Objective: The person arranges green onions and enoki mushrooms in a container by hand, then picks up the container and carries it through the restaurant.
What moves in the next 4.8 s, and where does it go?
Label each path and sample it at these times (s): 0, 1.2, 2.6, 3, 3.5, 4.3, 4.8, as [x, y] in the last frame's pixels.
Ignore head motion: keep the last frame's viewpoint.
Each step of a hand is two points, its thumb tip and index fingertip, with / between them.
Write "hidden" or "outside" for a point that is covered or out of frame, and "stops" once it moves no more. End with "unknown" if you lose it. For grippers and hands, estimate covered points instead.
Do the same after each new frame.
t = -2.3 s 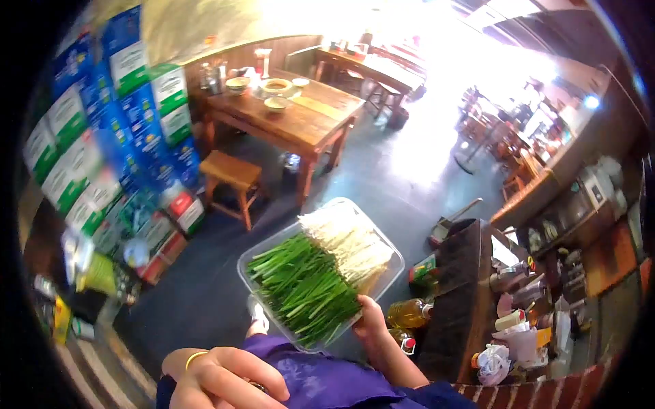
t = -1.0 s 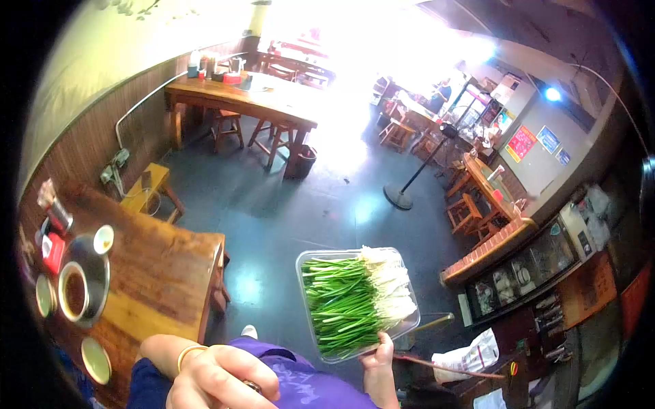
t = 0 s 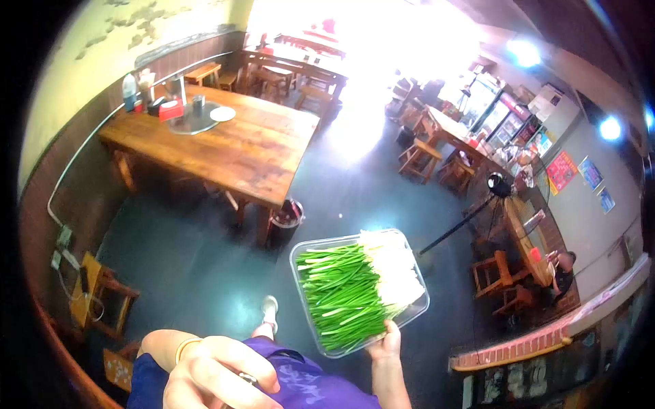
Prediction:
clear plastic container of green onions and enoki mushrooms: [358, 290] [393, 134] [395, 95] [401, 95] [420, 103] [429, 101] [429, 109]
right hand: [384, 319]/[375, 311] [408, 139]/[402, 137] [404, 96]/[401, 96] [406, 98]/[404, 97] [421, 106]/[420, 105] [427, 102]/[428, 104] [432, 111]/[436, 113]

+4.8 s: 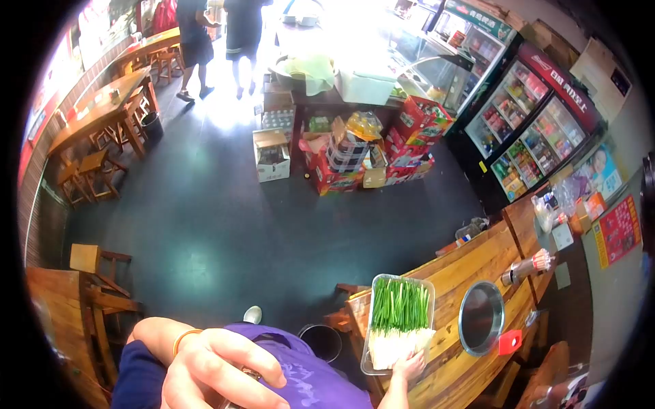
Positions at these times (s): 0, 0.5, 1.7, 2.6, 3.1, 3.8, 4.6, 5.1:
clear plastic container of green onions and enoki mushrooms: [400, 324] [396, 326] [396, 326] [396, 326] [396, 326] [396, 326] [398, 326] [382, 319]
right hand: [409, 352]/[424, 351] [414, 344]/[431, 341] [369, 358]/[375, 352] [374, 365]/[379, 364] [368, 366]/[373, 362] [411, 358]/[413, 360] [393, 362]/[389, 368] [377, 364]/[371, 358]

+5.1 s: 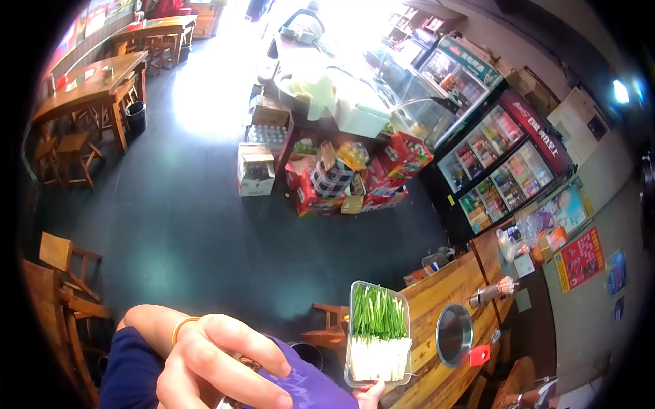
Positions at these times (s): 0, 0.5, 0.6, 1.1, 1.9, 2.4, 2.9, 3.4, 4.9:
clear plastic container of green onions and enoki mushrooms: [380, 334] [283, 216] [261, 198] [217, 128] [228, 71] [282, 71] [295, 74] stops
right hand: [378, 374]/[372, 369] [297, 269]/[288, 256] [280, 241]/[270, 233] [251, 131]/[249, 127] [239, 65]/[236, 68] [275, 71]/[274, 71] [275, 65]/[273, 65] [241, 108]/[239, 108] [163, 156]/[158, 158]

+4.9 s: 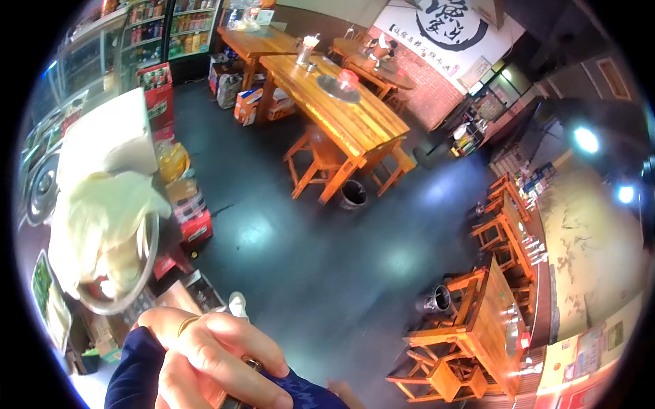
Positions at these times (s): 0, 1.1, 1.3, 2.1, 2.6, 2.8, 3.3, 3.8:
left hand: outside [287, 7]/outside [263, 5]/[263, 2] outside outside outside outside [107, 7]/[106, 4]
right hand: [324, 386]/[328, 389] [306, 114]/[308, 116] [267, 77]/[271, 79] [242, 76]/[247, 80] [180, 31]/[181, 32] [168, 46]/[167, 48] [163, 51]/[165, 52] [95, 70]/[94, 74]

